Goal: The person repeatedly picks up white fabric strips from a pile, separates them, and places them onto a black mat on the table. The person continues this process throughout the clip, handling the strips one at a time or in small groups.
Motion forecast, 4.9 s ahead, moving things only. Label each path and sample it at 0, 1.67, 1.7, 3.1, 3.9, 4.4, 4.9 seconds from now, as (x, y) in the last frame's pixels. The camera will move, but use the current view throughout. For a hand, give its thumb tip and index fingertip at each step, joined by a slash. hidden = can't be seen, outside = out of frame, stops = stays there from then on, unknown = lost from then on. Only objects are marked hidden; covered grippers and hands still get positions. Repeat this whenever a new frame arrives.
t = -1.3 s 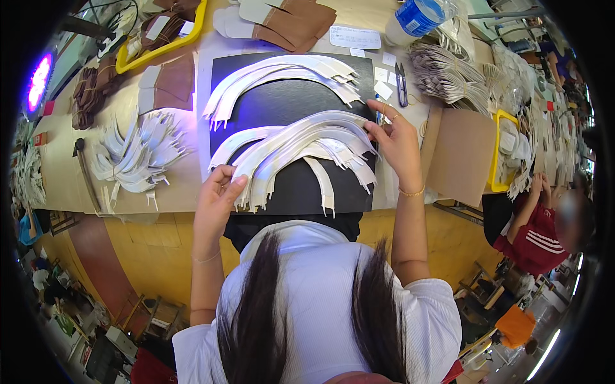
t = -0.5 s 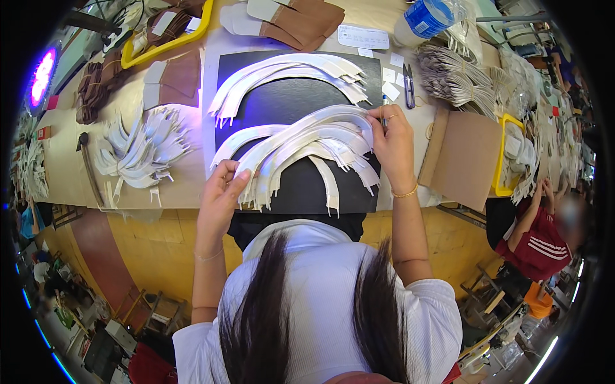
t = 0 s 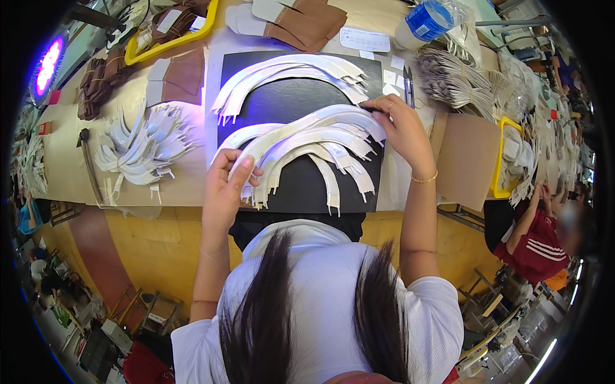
curved white fabric strip: (309, 117) (318, 110) (319, 110) (307, 100) (289, 64) stops
left hand: (248, 159)/(250, 160) (227, 154)/(231, 156) (225, 155)/(230, 157) (203, 156)/(207, 157) (213, 99)/(200, 93) (275, 171)/(261, 149) (277, 177)/(264, 161)
right hand: (375, 113)/(368, 103) (387, 101)/(360, 88) (390, 102)/(361, 89) (397, 114)/(367, 72) (360, 68)/(374, 42) (350, 141)/(351, 127) (346, 145)/(354, 133)

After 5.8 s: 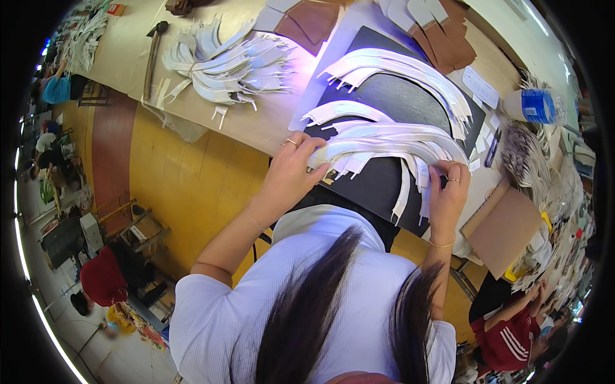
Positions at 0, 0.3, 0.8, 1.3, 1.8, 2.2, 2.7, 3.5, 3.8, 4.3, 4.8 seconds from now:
curved white fabric strip: (386, 145) (385, 143) (382, 157) (380, 174) (380, 175) (381, 158) (383, 164) (412, 67) (412, 67) (412, 67) hidden
curved white fabric strip: hidden hidden hidden hidden hidden hidden hidden (386, 141) (387, 139) (384, 142) (416, 67)
left hand: (324, 164)/(321, 144) (323, 170)/(316, 151) (319, 170)/(311, 167) (307, 183)/(297, 179) (315, 192)/(303, 186) (317, 182)/(307, 176) (318, 191)/(307, 184) (337, 108)/(330, 80) (323, 164)/(314, 147) (318, 164)/(309, 156) (340, 66)/(334, 57)
right hand: (433, 170)/(441, 165) (436, 175)/(441, 171) (434, 193)/(444, 188) (431, 194)/(442, 189) (438, 193)/(445, 191) (435, 179)/(443, 177) (437, 186)/(444, 183) (465, 128)/(473, 119) (429, 170)/(441, 156) (427, 170)/(436, 162) (465, 122)/(472, 113)

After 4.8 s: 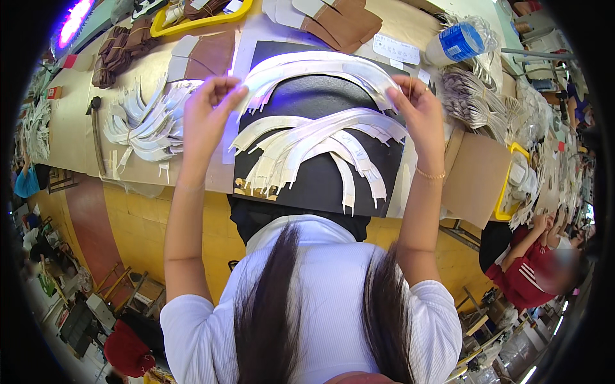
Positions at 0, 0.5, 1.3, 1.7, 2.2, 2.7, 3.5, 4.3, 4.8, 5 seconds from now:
curved white fabric strip: (327, 122) (331, 122) (330, 122) (329, 123) (335, 121) (340, 130) (380, 121) (320, 61) stops
left hand: (244, 90)/(238, 83) (279, 182)/(264, 163) (293, 180)/(276, 161) (293, 180)/(279, 161) (289, 178)/(282, 173) (282, 176)/(277, 174) (336, 150)/(329, 116) (269, 163)/(255, 146) (270, 176)/(257, 156) (269, 174)/(258, 158)
right hand: (387, 91)/(393, 79) (408, 129)/(401, 120) (403, 128)/(402, 126) (403, 127)/(401, 128) (402, 129)/(400, 131) (413, 132)/(407, 135) (459, 138)/(451, 133) (395, 134)/(402, 123) (379, 144)/(391, 129) (379, 144)/(391, 129)

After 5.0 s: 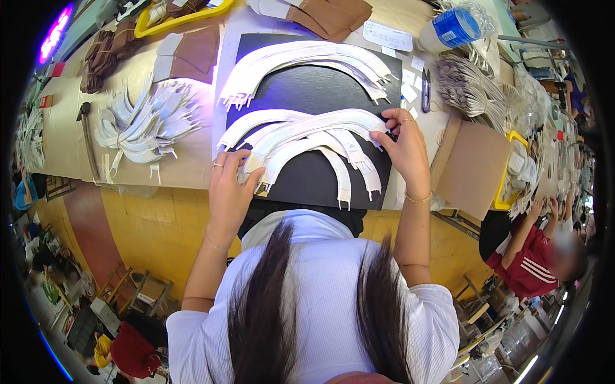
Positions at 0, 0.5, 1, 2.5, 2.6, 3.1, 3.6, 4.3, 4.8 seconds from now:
curved white fabric strip: (312, 123) (313, 122) (316, 119) (308, 47) (308, 47) (308, 47) (308, 47) (308, 47) hidden
curved white fabric strip: hidden hidden hidden (309, 128) (309, 128) (313, 126) (321, 124) (319, 126) (311, 55)
left hand: (260, 170)/(247, 154) (262, 169)/(252, 160) (275, 178)/(266, 171) (228, 123)/(219, 112) (250, 153)/(240, 138) (266, 163)/(255, 147) (260, 158)/(252, 146) (265, 166)/(258, 159) (230, 87)/(227, 76)
right hand: (372, 134)/(385, 118) (372, 135)/(385, 125) (374, 134)/(383, 122) (388, 88)/(396, 73) (381, 113)/(388, 95) (377, 135)/(387, 119) (377, 141)/(384, 114) (383, 126)/(381, 130) (388, 72)/(387, 66)

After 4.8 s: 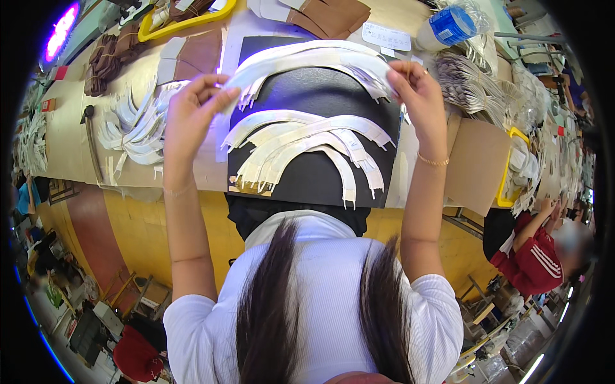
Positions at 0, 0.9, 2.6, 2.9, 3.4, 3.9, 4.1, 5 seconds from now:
curved white fabric strip: (317, 126) (309, 133) (330, 184) (322, 179) (315, 52) (308, 47) stops
left hand: (233, 89)/(231, 78) (264, 176)/(250, 157) (280, 209)/(271, 203) (265, 207)/(259, 201) (238, 81)/(235, 80) (264, 164)/(255, 154) (266, 169)/(255, 164) (264, 155)/(265, 158)
right hand: (387, 71)/(387, 66) (372, 137)/(375, 122) (383, 151)/(385, 145) (389, 180)/(393, 172) (388, 79)/(390, 71) (355, 150)/(363, 142) (349, 157)/(353, 146) (325, 159)/(312, 141)

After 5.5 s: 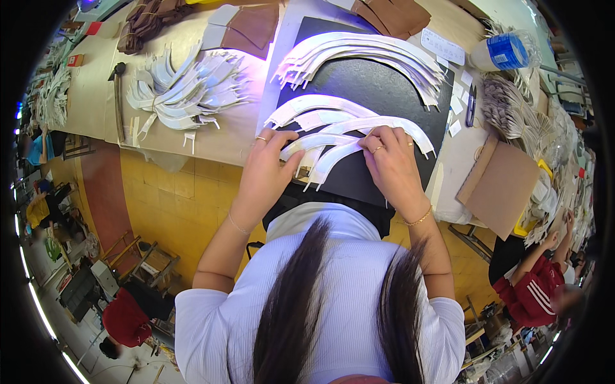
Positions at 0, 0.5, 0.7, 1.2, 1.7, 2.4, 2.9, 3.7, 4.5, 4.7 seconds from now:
curved white fabric strip: (361, 144) (361, 144) (363, 144) (375, 141) (379, 140) (359, 158) (304, 193) (366, 82) (377, 42) (377, 42)
left hand: (300, 153)/(293, 139) (319, 182)/(313, 158) (321, 181)/(318, 159) (325, 173)/(323, 151) (336, 153)/(331, 148) (304, 174)/(299, 172) (228, 219)/(229, 203) (266, 77)/(267, 75) (295, 48)/(285, 28) (334, 126)/(334, 102)
right hand: (371, 154)/(362, 141) (356, 162)/(347, 146) (349, 160)/(337, 147) (410, 162)/(410, 146) (382, 131)/(380, 120) (383, 140)/(378, 130) (374, 143)/(371, 126) (430, 117)/(405, 105) (439, 64)/(450, 43) (422, 121)/(429, 103)

